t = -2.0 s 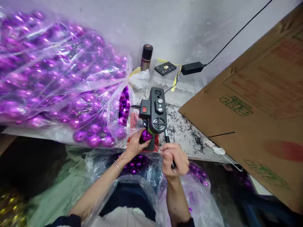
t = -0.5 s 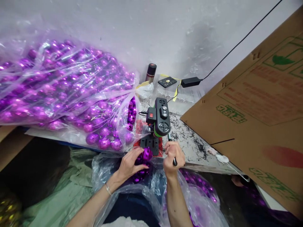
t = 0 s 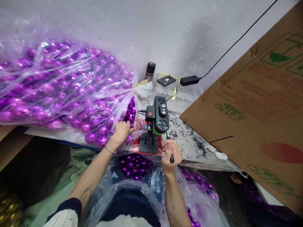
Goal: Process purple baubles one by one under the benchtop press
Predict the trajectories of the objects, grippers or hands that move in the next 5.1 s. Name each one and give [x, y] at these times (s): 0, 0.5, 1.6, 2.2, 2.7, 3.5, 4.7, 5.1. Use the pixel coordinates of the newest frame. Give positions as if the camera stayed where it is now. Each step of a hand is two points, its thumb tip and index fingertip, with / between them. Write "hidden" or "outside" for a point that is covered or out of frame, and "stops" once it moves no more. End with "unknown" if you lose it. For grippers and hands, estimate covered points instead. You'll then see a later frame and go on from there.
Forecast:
black-handled press lever: [170, 150] [176, 147] [173, 150] [167, 152] [168, 151] [169, 150] [176, 146] [174, 148]
shiny purple bauble: hidden [140, 137] [150, 140] [151, 140] [152, 138] hidden hidden hidden
left hand: [133, 127]/[129, 126] [138, 136]/[139, 129] [153, 145]/[150, 134] [154, 145]/[150, 134] [154, 144]/[151, 133] [130, 132]/[137, 128] [147, 139]/[144, 133] [152, 142]/[148, 133]
right hand: [170, 145]/[162, 154] [175, 138]/[166, 149] [171, 143]/[163, 151] [169, 151]/[160, 155] [168, 150]/[159, 154] [169, 145]/[161, 153] [174, 136]/[166, 147] [172, 141]/[164, 148]

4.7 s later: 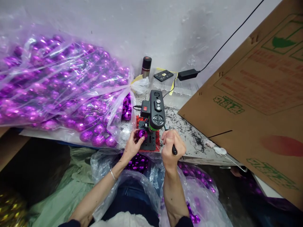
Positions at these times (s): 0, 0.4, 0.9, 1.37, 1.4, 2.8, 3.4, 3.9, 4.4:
black-handled press lever: [171, 143] [170, 145] [164, 149] [164, 149] [164, 150] [164, 149] [164, 148] [168, 147] [171, 143]
shiny purple bauble: [142, 134] [146, 136] [148, 137] [148, 137] [149, 137] hidden hidden hidden hidden
shiny purple bauble: hidden hidden hidden hidden hidden hidden [119, 117] [136, 141] [138, 133]
left hand: [144, 137]/[141, 130] [149, 140]/[145, 130] [150, 142]/[146, 132] [150, 141]/[146, 132] [150, 141]/[146, 132] [123, 112]/[125, 106] [123, 119]/[115, 108] [134, 139]/[136, 133] [137, 131]/[134, 128]
right hand: [168, 133]/[161, 144] [167, 137]/[159, 145] [163, 146]/[155, 152] [164, 148]/[155, 152] [164, 148]/[155, 152] [163, 143]/[156, 151] [163, 143]/[157, 150] [166, 140]/[158, 149] [170, 133]/[160, 143]

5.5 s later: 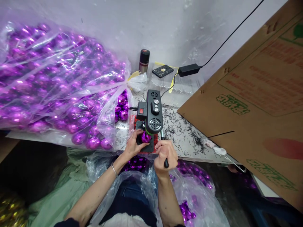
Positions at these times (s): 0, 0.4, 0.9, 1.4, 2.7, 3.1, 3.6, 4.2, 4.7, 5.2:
shiny purple bauble: hidden hidden hidden hidden [133, 137] [136, 137] [143, 136] [146, 137] stops
left hand: [147, 142]/[143, 132] [148, 142]/[143, 133] [148, 143]/[143, 132] [146, 143]/[144, 134] [132, 136]/[134, 133] [140, 141]/[133, 130] [145, 141]/[142, 131] [149, 143]/[145, 129] stops
right hand: [163, 146]/[155, 154] [161, 150]/[152, 155] [163, 153]/[153, 156] [167, 142]/[157, 152] [168, 141]/[158, 153] [166, 142]/[156, 150] [165, 143]/[157, 152] [165, 144]/[157, 154] [163, 149]/[154, 155] [163, 152]/[154, 156]

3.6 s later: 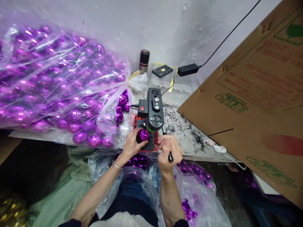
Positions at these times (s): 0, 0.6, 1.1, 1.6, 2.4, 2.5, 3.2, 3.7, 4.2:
shiny purple bauble: hidden hidden hidden hidden hidden hidden hidden [137, 135] [142, 133]
left hand: [146, 140]/[142, 130] [149, 142]/[145, 128] [149, 142]/[145, 129] [150, 142]/[146, 129] [150, 140]/[146, 128] [147, 145]/[146, 133] [129, 115]/[123, 107] [139, 138]/[136, 131] [145, 137]/[139, 128]
right hand: [165, 140]/[157, 149] [165, 141]/[157, 151] [163, 146]/[155, 153] [163, 149]/[154, 153] [165, 143]/[157, 151] [166, 138]/[159, 148] [163, 143]/[155, 151] [167, 135]/[158, 146] [165, 138]/[157, 147]

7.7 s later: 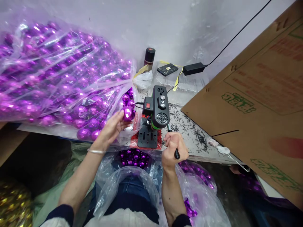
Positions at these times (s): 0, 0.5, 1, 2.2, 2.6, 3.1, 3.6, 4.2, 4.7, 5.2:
black-handled press lever: [174, 146] [177, 143] [175, 146] [166, 148] [169, 148] [168, 148] [168, 147] [176, 143] stops
shiny purple bauble: [128, 113] [145, 133] [149, 134] [150, 134] [150, 133] hidden hidden hidden hidden hidden
shiny purple bauble: hidden hidden hidden hidden hidden hidden hidden [140, 135] [142, 129] [147, 132]
left hand: [125, 109]/[129, 111] [147, 136]/[144, 127] [151, 138]/[148, 128] [151, 139]/[148, 128] [150, 138]/[148, 128] [134, 122]/[137, 113] [133, 106]/[131, 98] [138, 134]/[138, 126] [143, 131]/[139, 123] [149, 137]/[145, 128]
right hand: [173, 136]/[163, 146] [176, 132]/[165, 143] [173, 136]/[164, 146] [168, 147]/[158, 150] [169, 143]/[160, 149] [168, 141]/[160, 150] [167, 141]/[159, 150] [174, 132]/[166, 145] stops

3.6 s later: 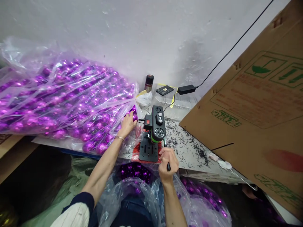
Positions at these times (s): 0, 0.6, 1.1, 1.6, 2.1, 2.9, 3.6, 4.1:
black-handled press lever: [167, 158] [173, 153] [172, 155] [173, 154] [172, 155] [172, 155] [166, 160] [166, 160]
shiny purple bauble: hidden [142, 147] [143, 143] [149, 145] [150, 147] [150, 145] [151, 148] [151, 148]
left hand: [136, 121]/[134, 114] [140, 147]/[139, 139] [144, 144]/[141, 137] [150, 150]/[146, 141] [152, 152]/[147, 142] [152, 150]/[149, 141] [152, 153]/[149, 142] [152, 153]/[149, 143]
right hand: [166, 152]/[159, 161] [171, 143]/[165, 156] [170, 146]/[163, 155] [171, 144]/[163, 155] [170, 146]/[163, 155] [170, 146]/[163, 156] [165, 156]/[158, 162] [165, 158]/[158, 163]

